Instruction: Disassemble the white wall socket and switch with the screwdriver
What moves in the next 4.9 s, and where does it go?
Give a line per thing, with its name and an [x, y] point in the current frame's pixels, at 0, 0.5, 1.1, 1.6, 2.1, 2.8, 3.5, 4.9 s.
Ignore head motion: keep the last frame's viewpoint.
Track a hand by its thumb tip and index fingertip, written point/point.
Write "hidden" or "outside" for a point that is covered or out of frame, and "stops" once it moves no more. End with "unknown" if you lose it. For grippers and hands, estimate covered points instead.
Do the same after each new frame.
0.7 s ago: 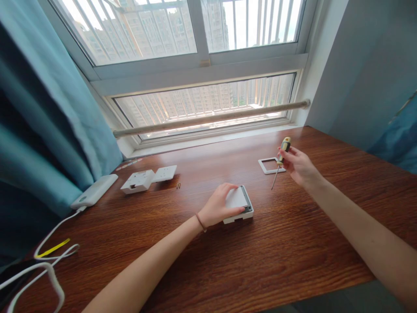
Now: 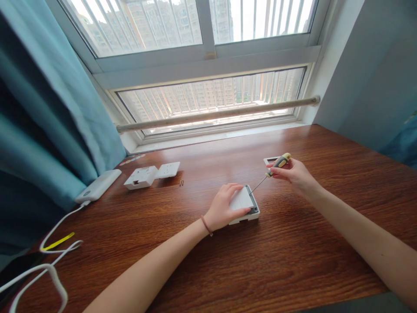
yellow and gray screwdriver: [270, 172] [271, 174] [273, 183] [271, 190] [268, 190] [271, 183] [272, 188] [262, 194]
right hand: [271, 170]/[273, 164] [276, 171]/[276, 165] [281, 187]/[282, 181] [277, 194]/[273, 194] [271, 195]/[264, 192] [274, 186]/[267, 185] [272, 190]/[273, 192] [254, 201]/[257, 195]

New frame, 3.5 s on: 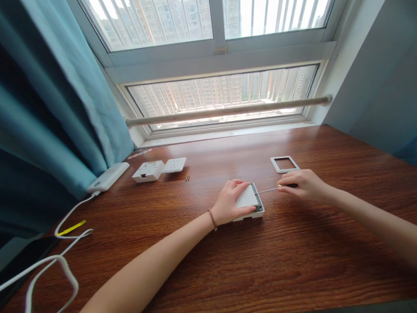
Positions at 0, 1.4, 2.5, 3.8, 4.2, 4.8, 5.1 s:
yellow and gray screwdriver: [280, 187] [271, 192] [283, 173] [287, 206] [275, 239] [294, 172] [291, 173]
white rocker button: [250, 197] [252, 194] [287, 164] [290, 165] stops
white rocker button: [241, 200] [242, 200] [241, 197] [243, 193] [254, 207] [285, 164] [285, 165]
left hand: [256, 210]/[252, 184] [259, 212]/[248, 180] [248, 210]/[244, 189] [251, 209]/[245, 185] [259, 227]/[257, 197] [257, 214]/[253, 184] [257, 213]/[253, 185]
right hand: [280, 189]/[281, 191] [263, 199]/[265, 193] [283, 175]/[282, 169] [275, 197]/[270, 188] [266, 224]/[257, 218] [297, 171]/[288, 167] [294, 171]/[288, 169]

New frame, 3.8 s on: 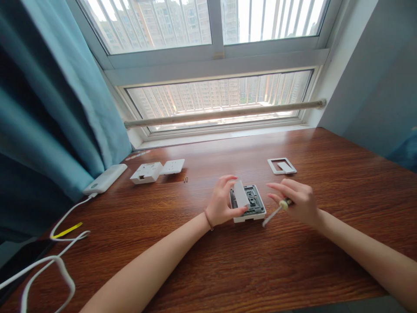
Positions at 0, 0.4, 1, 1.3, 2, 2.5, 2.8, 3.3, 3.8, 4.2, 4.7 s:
yellow and gray screwdriver: [283, 206] [271, 238] [290, 174] [288, 175] [243, 198] [212, 166] [214, 169] [220, 173] [224, 176] stops
white rocker button: [240, 194] [251, 207] [281, 165] stops
left hand: [248, 210]/[243, 186] [256, 227]/[254, 197] [254, 215]/[250, 185] [254, 214]/[250, 186] [251, 206]/[244, 198] [219, 166]/[222, 167] [221, 172]/[225, 169] [227, 179]/[230, 176] [234, 184]/[235, 183] [236, 184]/[237, 179] [229, 181]/[236, 181]
right hand: [271, 198]/[267, 189] [263, 224]/[254, 218] [293, 173]/[285, 169] [290, 173]/[284, 170] [250, 184]/[253, 191] [249, 198]/[246, 175] [249, 216]/[243, 182] [249, 215]/[243, 183] [249, 214]/[243, 183] [250, 221]/[239, 188] [251, 223]/[239, 188]

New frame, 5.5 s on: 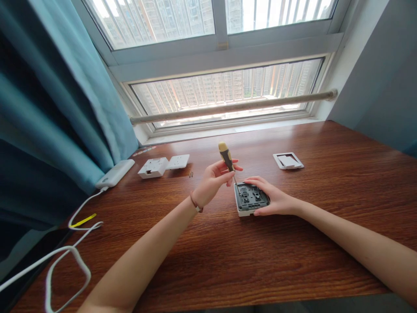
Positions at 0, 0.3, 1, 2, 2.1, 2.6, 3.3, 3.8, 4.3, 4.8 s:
yellow and gray screwdriver: [231, 169] [232, 170] [244, 179] [229, 170] [230, 170] [235, 171] [233, 174] [233, 170] [235, 174] [234, 170]
left hand: [236, 173]/[239, 161] [235, 171]/[239, 166] [250, 186]/[243, 180] [240, 174]/[233, 166] [241, 175]/[237, 162] [238, 178]/[242, 171] [244, 180]/[241, 165] [237, 174]/[240, 169] [244, 181]/[237, 174] [237, 173]/[241, 163]

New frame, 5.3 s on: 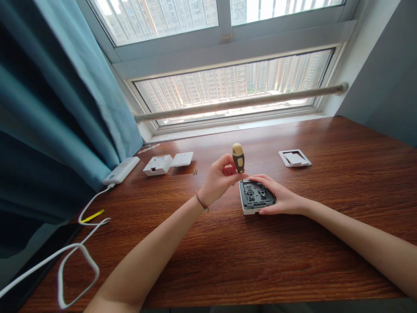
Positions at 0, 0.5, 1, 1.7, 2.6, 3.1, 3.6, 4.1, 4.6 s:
yellow and gray screwdriver: [240, 169] [234, 168] [232, 171] [231, 170] [234, 167] [236, 167] [234, 168] [230, 170] [234, 168]
left hand: [249, 177]/[241, 168] [244, 171]/[243, 160] [248, 176]/[245, 165] [245, 173]/[241, 164] [239, 169]/[240, 158] [243, 173]/[242, 161] [244, 172]/[244, 163] [246, 173]/[242, 165] [242, 174]/[243, 159]

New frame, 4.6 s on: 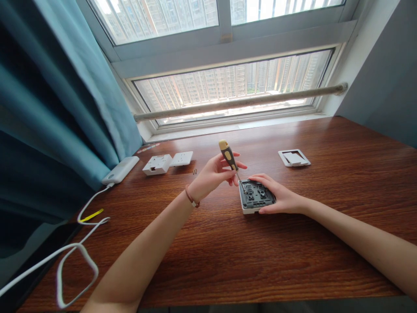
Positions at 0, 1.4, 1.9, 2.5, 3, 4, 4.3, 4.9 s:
yellow and gray screwdriver: [233, 167] [229, 171] [230, 171] [233, 168] [236, 170] [237, 174] [235, 172] [243, 170]
left hand: [241, 173]/[242, 159] [241, 175]/[239, 176] [242, 176]/[240, 176] [246, 170]/[241, 162] [248, 177]/[240, 170] [252, 181]/[244, 172] [250, 178]/[247, 171] [249, 178]/[244, 172]

